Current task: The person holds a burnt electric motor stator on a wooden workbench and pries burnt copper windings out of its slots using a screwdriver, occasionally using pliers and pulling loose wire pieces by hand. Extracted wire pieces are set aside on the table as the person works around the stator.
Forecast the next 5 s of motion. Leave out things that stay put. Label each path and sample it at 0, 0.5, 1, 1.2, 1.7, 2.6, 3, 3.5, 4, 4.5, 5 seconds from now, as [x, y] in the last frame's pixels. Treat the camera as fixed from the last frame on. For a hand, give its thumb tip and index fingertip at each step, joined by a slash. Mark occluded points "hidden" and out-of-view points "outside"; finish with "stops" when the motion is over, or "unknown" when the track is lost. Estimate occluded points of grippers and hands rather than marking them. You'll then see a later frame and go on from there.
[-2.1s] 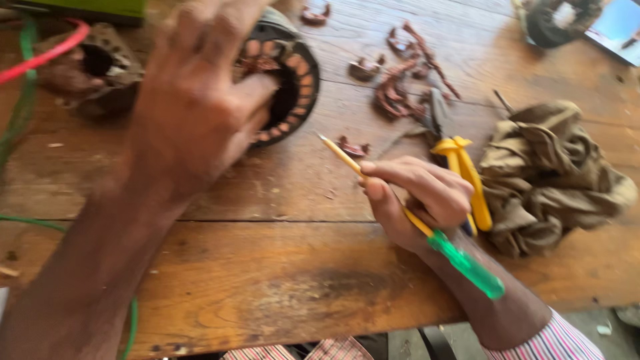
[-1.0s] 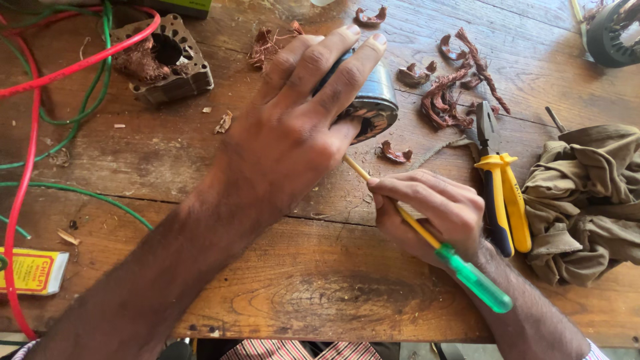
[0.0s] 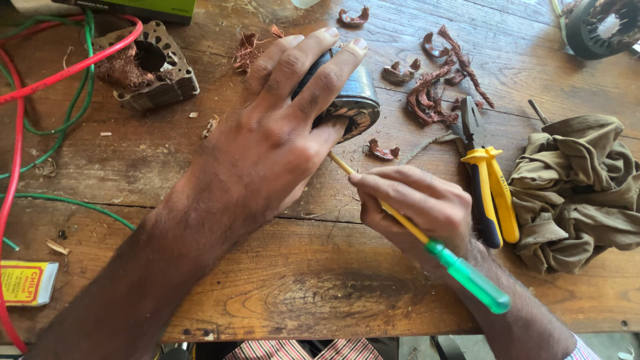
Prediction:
black round motor stator with copper windings: [335, 92] [336, 92] [333, 89] [324, 90] [316, 91] [311, 91] [296, 87] [287, 82] [304, 91] [311, 92] [326, 99]
screwdriver with green handle and yellow shaft: [415, 231] [417, 232] [422, 222] [426, 211] [402, 206] [405, 205] [406, 206] [415, 207] [408, 207] [408, 209] [410, 217]
left hand: [329, 146]/[329, 128] [329, 149]/[333, 127] [326, 146]/[340, 120] [324, 139]/[333, 115] [315, 131]/[319, 106] [309, 135]/[315, 119] [290, 139]/[281, 133] [272, 154]/[278, 142] [299, 133]/[287, 119] [302, 130]/[298, 111] [331, 124]/[322, 110]
right hand: [365, 189]/[355, 174] [363, 196]/[350, 175] [383, 182]/[353, 176] [387, 174]/[363, 163] [354, 181]/[351, 159] [355, 177]/[356, 156] [354, 179]/[359, 157] [356, 180]/[361, 153] [354, 182]/[358, 157] [354, 182]/[360, 160] [375, 180]/[371, 164]

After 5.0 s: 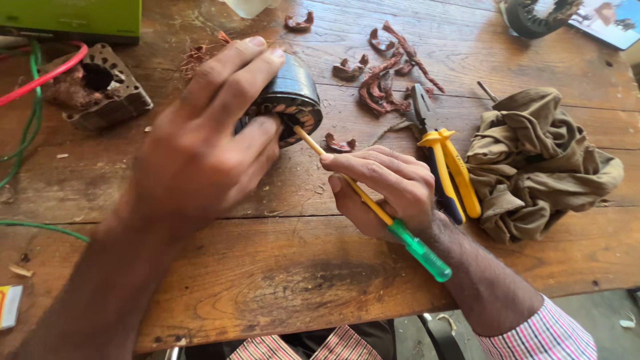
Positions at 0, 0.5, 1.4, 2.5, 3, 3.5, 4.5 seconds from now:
screwdriver with green handle and yellow shaft: [373, 205] [367, 214] [371, 223] [394, 208] stops
left hand: [283, 123]/[272, 111] [276, 159]/[259, 124] [286, 141]/[278, 132] [290, 141]/[294, 120] [279, 136]/[289, 114] [276, 141]/[290, 114] [286, 140]/[281, 128]
right hand: [338, 173]/[329, 158] [328, 185]/[319, 168] [334, 199]/[312, 181] [341, 171]/[334, 156] [347, 168]/[340, 154] stops

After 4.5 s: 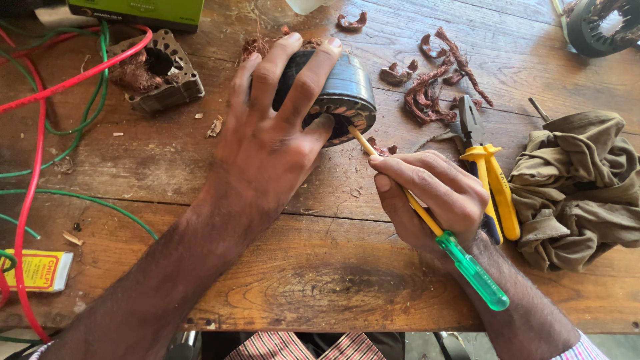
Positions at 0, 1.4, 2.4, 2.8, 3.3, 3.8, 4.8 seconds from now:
black round motor stator with copper windings: [325, 96] [321, 98] [320, 97] [313, 96] [309, 96] [310, 97] [301, 74]
screwdriver with green handle and yellow shaft: [426, 217] [405, 227] [409, 219] [387, 217] [387, 217] [389, 212] [404, 200]
left hand: [323, 138]/[320, 125] [324, 135]/[326, 126] [316, 152]/[305, 139] [311, 165]/[300, 128] [302, 141]/[308, 121] [299, 138]/[304, 119] [276, 148]/[283, 123]
right hand: [382, 172]/[379, 156] [363, 191]/[350, 176] [360, 180]/[348, 160] [349, 187]/[343, 166] [350, 186]/[345, 168] [355, 182]/[350, 166] [374, 165]/[373, 149]

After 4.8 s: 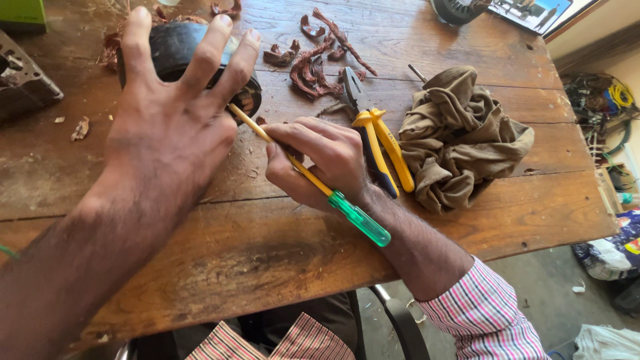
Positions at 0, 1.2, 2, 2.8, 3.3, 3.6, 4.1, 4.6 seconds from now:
black round motor stator with copper windings: [188, 68] [164, 64] [166, 65] [175, 65] [179, 67] stops
screwdriver with green handle and yellow shaft: [308, 175] [310, 169] [311, 169] [315, 170] [321, 172] [314, 170] stops
left hand: [179, 148]/[179, 121] [165, 128]/[187, 103] [170, 138]/[176, 113] [170, 132]/[197, 105] [186, 112]/[180, 104] [138, 126]/[144, 105] [176, 129]/[174, 111] [179, 139]/[193, 99]

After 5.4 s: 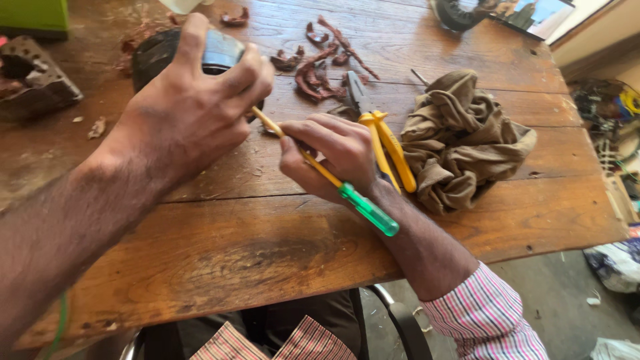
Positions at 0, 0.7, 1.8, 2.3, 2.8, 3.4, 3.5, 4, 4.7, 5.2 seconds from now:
black round motor stator with copper windings: [198, 70] [233, 84] [247, 84] [242, 84] stops
screwdriver with green handle and yellow shaft: [325, 173] [325, 185] [348, 150] [351, 145] [347, 143] [335, 171] [334, 180] [312, 191] [338, 158] [336, 183]
left hand: [219, 108]/[211, 91] [242, 151]/[247, 81] [260, 140]/[273, 84] [252, 139]/[264, 84] [247, 153]/[262, 82] [246, 150]/[256, 88] [253, 140]/[255, 98] [243, 156]/[214, 119] [233, 146]/[231, 119] [241, 148]/[225, 131]
right hand: [287, 138]/[281, 128] [288, 158]/[279, 138] [310, 126]/[285, 136] [311, 122]/[288, 138] [305, 132]/[283, 142] [288, 152]/[272, 144] [290, 162]/[275, 148] [272, 164]/[259, 141] [297, 134]/[273, 132] [295, 149]/[288, 143]

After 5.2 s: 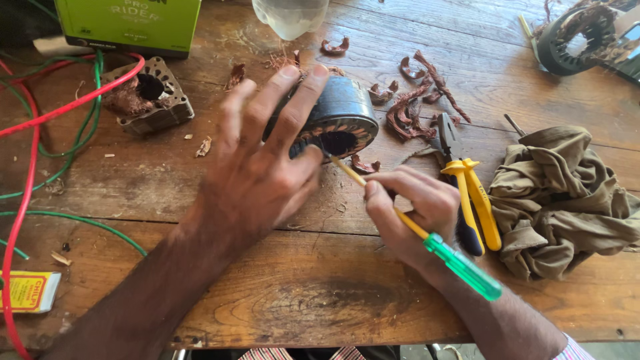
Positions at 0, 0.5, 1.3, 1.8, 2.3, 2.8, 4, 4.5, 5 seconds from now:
black round motor stator with copper windings: [328, 115] [326, 115] [328, 115] [328, 114] [332, 116] [328, 116] [300, 114] stops
screwdriver with green handle and yellow shaft: [413, 226] [481, 167] [397, 239] [395, 241] [385, 253] [389, 246] [370, 230] stops
left hand: [318, 173]/[307, 155] [320, 178]/[302, 130] [320, 174]/[312, 135] [306, 159]/[310, 134] [304, 156]/[308, 136] [314, 169]/[312, 136] [290, 155]/[280, 144] [302, 162]/[281, 145] [301, 152]/[282, 140]
right hand: [373, 183]/[367, 176] [483, 120]/[438, 121] [354, 205]/[347, 190] [349, 204]/[339, 178] [344, 208]/[336, 178] [343, 205]/[334, 176] [343, 199]/[328, 183] [344, 199]/[328, 184] [344, 191]/[329, 178]

